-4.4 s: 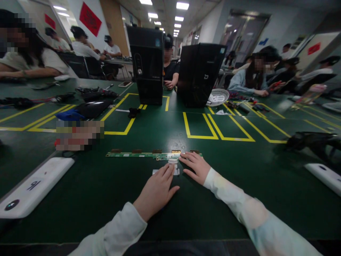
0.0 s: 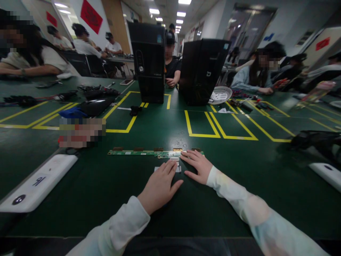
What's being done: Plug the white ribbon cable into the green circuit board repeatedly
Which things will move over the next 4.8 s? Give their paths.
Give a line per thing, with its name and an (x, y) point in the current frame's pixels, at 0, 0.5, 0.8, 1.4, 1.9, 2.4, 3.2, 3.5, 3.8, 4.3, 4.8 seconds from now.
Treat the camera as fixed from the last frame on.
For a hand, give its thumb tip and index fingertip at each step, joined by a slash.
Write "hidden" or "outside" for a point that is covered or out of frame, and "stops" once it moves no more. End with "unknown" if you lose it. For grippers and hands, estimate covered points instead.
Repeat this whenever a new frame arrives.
long green circuit board: (156, 153) (156, 154) (156, 153) (157, 154) (155, 154) (157, 155) (253, 177) (263, 168) (272, 160) (274, 150) (276, 153)
white ribbon cable: (161, 174) (161, 173) (161, 174) (163, 176) (161, 175) (164, 176) (245, 192) (249, 175) (252, 161) (254, 150) (248, 150)
left hand: (182, 181)/(178, 164) (184, 181)/(178, 164) (182, 179)/(178, 164) (172, 178)/(171, 162) (126, 179)/(125, 167) (129, 178)/(127, 165) stops
right hand: (185, 172)/(180, 157) (186, 172)/(180, 157) (186, 172)/(180, 157) (185, 172)/(180, 157) (182, 174)/(174, 163) (177, 177)/(173, 162) (264, 205)/(258, 189) unknown

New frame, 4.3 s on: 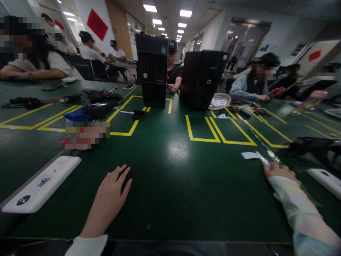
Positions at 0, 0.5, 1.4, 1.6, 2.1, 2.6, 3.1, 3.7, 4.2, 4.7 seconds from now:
long green circuit board: (271, 154) (273, 157) (273, 157) (273, 157) (273, 157) (273, 157) (275, 160) (248, 163) (201, 153) (163, 156)
white ribbon cable: (253, 155) (247, 155) (147, 183) (144, 190) stops
right hand: (262, 160)/(270, 163) (258, 160)/(260, 159) (159, 185)/(158, 168) (156, 193)/(155, 173) (165, 185)/(160, 166) (256, 150)/(268, 149) (258, 156)/(262, 157) (255, 179)/(251, 169) (206, 168)/(202, 158) (167, 174)/(167, 160)

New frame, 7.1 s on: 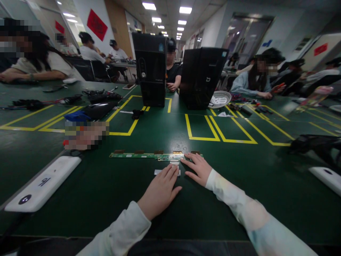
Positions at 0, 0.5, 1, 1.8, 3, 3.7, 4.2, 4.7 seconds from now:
long green circuit board: (156, 156) (156, 156) (157, 156) (156, 156) (153, 157) (204, 166) (259, 177) hidden
white ribbon cable: (161, 176) (161, 176) (161, 176) (162, 180) (163, 178) (212, 192) (245, 185) hidden
left hand: (181, 188)/(180, 170) (183, 187)/(180, 169) (183, 185)/(179, 168) (177, 180)/(178, 163) (124, 181)/(123, 168) stops

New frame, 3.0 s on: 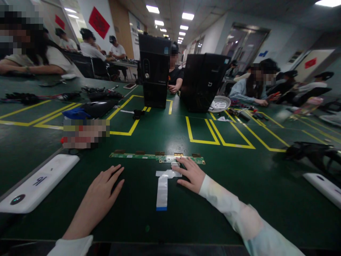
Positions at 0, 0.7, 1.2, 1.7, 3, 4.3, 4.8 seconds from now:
long green circuit board: (157, 158) (209, 169) (260, 182) hidden (271, 159) stops
white ribbon cable: (163, 180) (212, 195) (243, 190) hidden (244, 154) (142, 193) (142, 195)
right hand: (177, 182)/(172, 168) (230, 200)/(221, 185) (264, 207)/(259, 192) unknown

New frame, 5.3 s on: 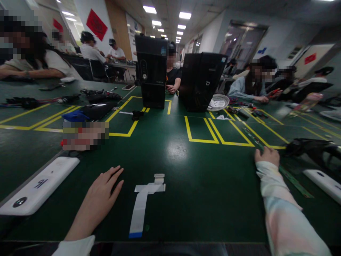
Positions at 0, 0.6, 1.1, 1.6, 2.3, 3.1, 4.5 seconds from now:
long green circuit board: (270, 157) (269, 160) (259, 167) (261, 171) (205, 156) (159, 157) (160, 157)
left hand: (123, 183)/(122, 169) (122, 182)/(121, 169) (123, 183)/(121, 169) (122, 183)/(121, 169) (122, 183)/(122, 169) (123, 183)/(122, 169) (168, 199)/(173, 182)
right hand: (256, 148)/(263, 147) (252, 155)/(256, 152) (258, 178)/(254, 170) (289, 186)/(299, 183) (238, 169)/(237, 160) (190, 165)/(190, 153) (189, 168)/(183, 161)

